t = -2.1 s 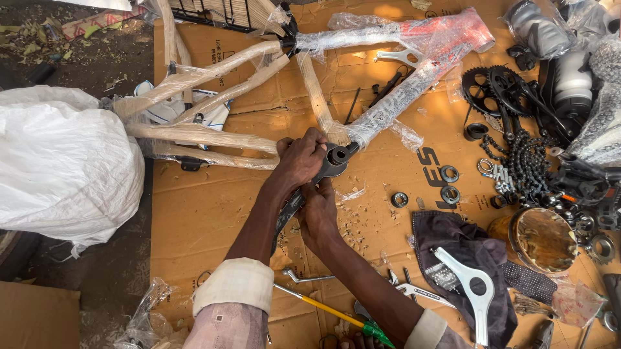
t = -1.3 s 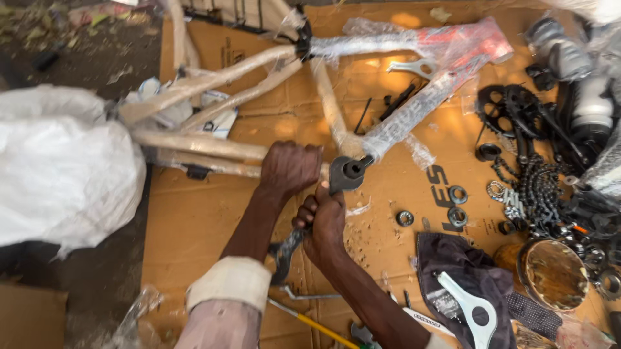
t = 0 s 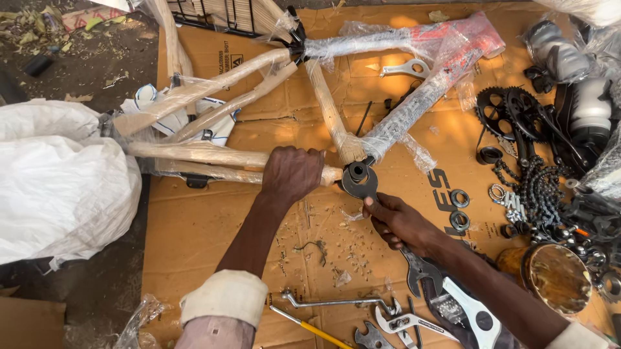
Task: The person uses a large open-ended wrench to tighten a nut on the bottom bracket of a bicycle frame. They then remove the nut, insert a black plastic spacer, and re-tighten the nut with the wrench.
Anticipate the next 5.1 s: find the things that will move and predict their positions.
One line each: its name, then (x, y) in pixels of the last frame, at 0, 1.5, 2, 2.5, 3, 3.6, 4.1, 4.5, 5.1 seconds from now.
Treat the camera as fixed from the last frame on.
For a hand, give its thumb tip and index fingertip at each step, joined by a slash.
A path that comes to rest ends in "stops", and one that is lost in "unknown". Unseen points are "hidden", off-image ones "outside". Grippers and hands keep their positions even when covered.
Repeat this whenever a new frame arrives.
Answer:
large dark double open-ended wrench: (390, 227) (383, 229) (390, 230) (391, 226) (391, 227) (397, 255) (391, 228) (407, 193) (401, 208)
left hand: (323, 155)/(307, 171) (322, 151)/(307, 165) (320, 152)/(307, 167) (320, 151)/(307, 166) (320, 150)/(305, 168) (281, 176)/(255, 161) (289, 169)/(265, 156) stops
right hand: (367, 197)/(369, 218) (362, 192)/(363, 217) (362, 198)/(369, 220) (367, 192)/(373, 217) (365, 192)/(372, 216) (389, 265)/(380, 262) (385, 221)/(387, 230) (395, 188)/(400, 183) (392, 201)/(391, 205)

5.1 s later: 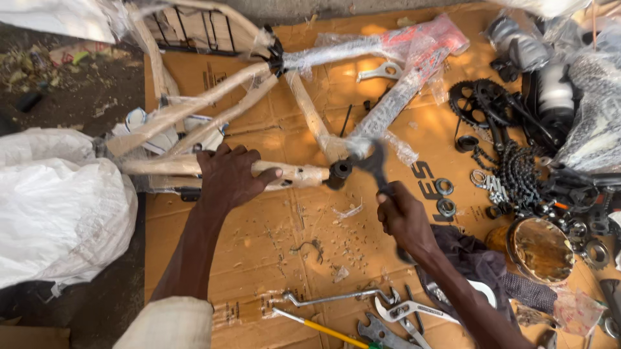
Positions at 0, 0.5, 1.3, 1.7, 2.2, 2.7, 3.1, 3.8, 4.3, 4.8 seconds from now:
large dark double open-ended wrench: (391, 202) (371, 227) (345, 237) (350, 237) (347, 235) (346, 234) (341, 233) (342, 231) (329, 233) (288, 193)
left hand: (278, 176)/(254, 167) (279, 174)/(251, 167) (317, 177)/(310, 170) (332, 189)/(326, 172) (328, 189)/(325, 173) (328, 185)/(326, 172) (328, 184)/(326, 172) (322, 172)/(312, 164) (273, 173)/(242, 173) (273, 170)/(244, 182)
right hand: (382, 195)/(381, 200) (374, 212)/(372, 218) (338, 214)/(337, 224) (342, 214)/(340, 224) (340, 215)/(337, 222) (337, 213)/(336, 220) (335, 211)/(332, 220) (342, 206)/(330, 222) (337, 205)/(325, 223) (305, 178)/(284, 182)

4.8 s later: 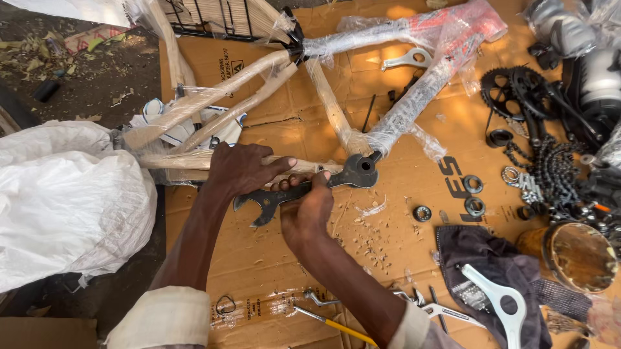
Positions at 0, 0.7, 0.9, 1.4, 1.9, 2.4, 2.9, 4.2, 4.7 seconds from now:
large dark double open-ended wrench: (308, 189) (387, 224) (388, 222) (414, 198) (405, 228) (386, 227) (410, 219) (419, 201) (418, 199)
left hand: (292, 164)/(262, 175) (296, 167)/(266, 169) (295, 172)/(263, 173) (298, 170)/(261, 168) (298, 166)/(262, 163) (349, 166)/(331, 152) (378, 172)/(373, 174) (375, 162)/(375, 160) (374, 161)/(374, 160)
right hand: (325, 173)/(304, 178) (375, 198)/(379, 220) (378, 199)/(382, 221) (395, 183)/(412, 200) (400, 203)/(392, 221) (373, 205)/(362, 211) (411, 257)/(423, 221) (435, 229)/(438, 205) (434, 229)/(436, 206)

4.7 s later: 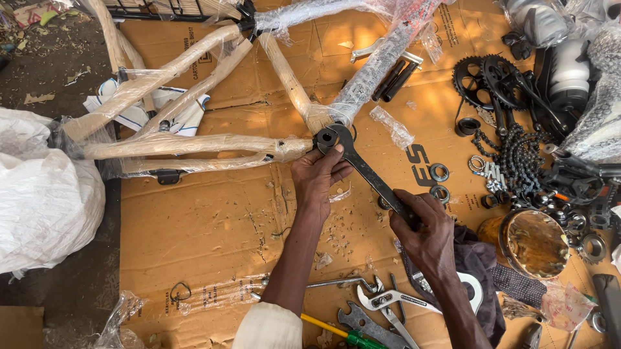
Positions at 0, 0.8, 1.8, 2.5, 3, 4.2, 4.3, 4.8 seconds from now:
large dark double open-ended wrench: (383, 188) (376, 188) (397, 131) (400, 98) (332, 185) (262, 170) (261, 171) (268, 165)
left hand: (341, 148)/(342, 148) (272, 129)/(259, 150) (275, 143)/(266, 160) (273, 133)/(265, 153) (305, 138)/(297, 162) (303, 147)/(289, 157) (300, 148)/(288, 162) (306, 143)/(287, 161)
right hand: (397, 217)/(401, 195) (461, 207)/(433, 210) (495, 48)/(469, 64) (421, 59)/(418, 61) (344, 226)/(349, 211) (231, 177)/(234, 169) (229, 183)/(237, 170) (235, 165)/(242, 160)

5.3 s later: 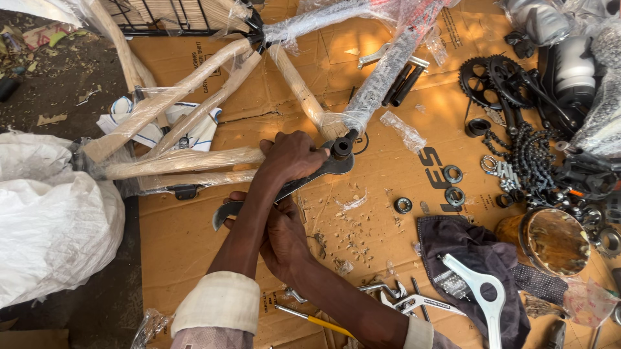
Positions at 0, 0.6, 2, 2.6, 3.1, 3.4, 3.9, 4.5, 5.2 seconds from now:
large dark double open-ended wrench: (285, 189) (289, 189) (298, 188) (294, 191) (349, 216) (357, 217) (352, 218) (293, 190) (393, 191)
left hand: (328, 155)/(307, 170) (328, 153)/(306, 168) (279, 121)/(269, 131) (253, 145)/(252, 154) (261, 146)/(246, 161) (260, 140)/(248, 160) (259, 135)/(248, 150) (263, 137)/(254, 154) (256, 131)/(247, 144)
right hand: (251, 203)/(258, 191) (265, 208)/(273, 199) (298, 182)/(266, 187) (312, 182)/(278, 204) (356, 194)/(351, 238) (366, 193)/(362, 236) (363, 192)/(355, 234) (318, 187)/(275, 201) (386, 204)/(375, 201)

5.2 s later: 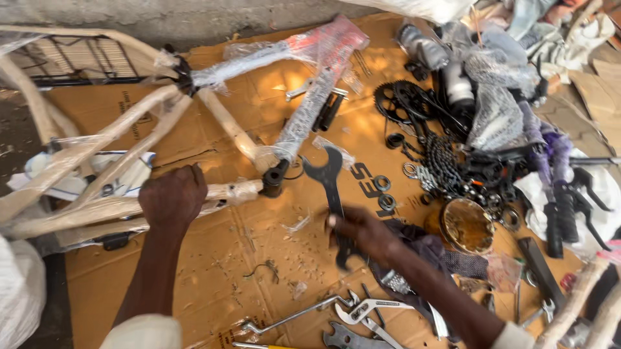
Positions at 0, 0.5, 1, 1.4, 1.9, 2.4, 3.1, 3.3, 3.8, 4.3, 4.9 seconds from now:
large dark double open-ended wrench: (336, 206) (330, 162) (314, 132) (314, 136) (312, 138) (314, 143) (327, 161) (335, 179) (340, 197) (342, 197) (282, 250)
left hand: (197, 169)/(188, 184) (288, 199)/(266, 177) (287, 189)/(268, 174) (288, 189)/(267, 176) (287, 196)/(260, 182) (292, 191)/(260, 188) (290, 188)/(260, 187) (288, 192)/(260, 189) (288, 192)/(261, 187) (189, 200)/(155, 192) (193, 195)/(160, 193)
right hand: (331, 219)/(322, 218) (300, 176)/(301, 165) (286, 151)/(290, 151) (285, 157)/(293, 157) (293, 173)/(288, 149) (297, 178)/(305, 152) (292, 184)/(310, 167) (299, 190)/(324, 182) (349, 218)/(357, 218) (361, 216)/(364, 222) (262, 257)/(270, 276)

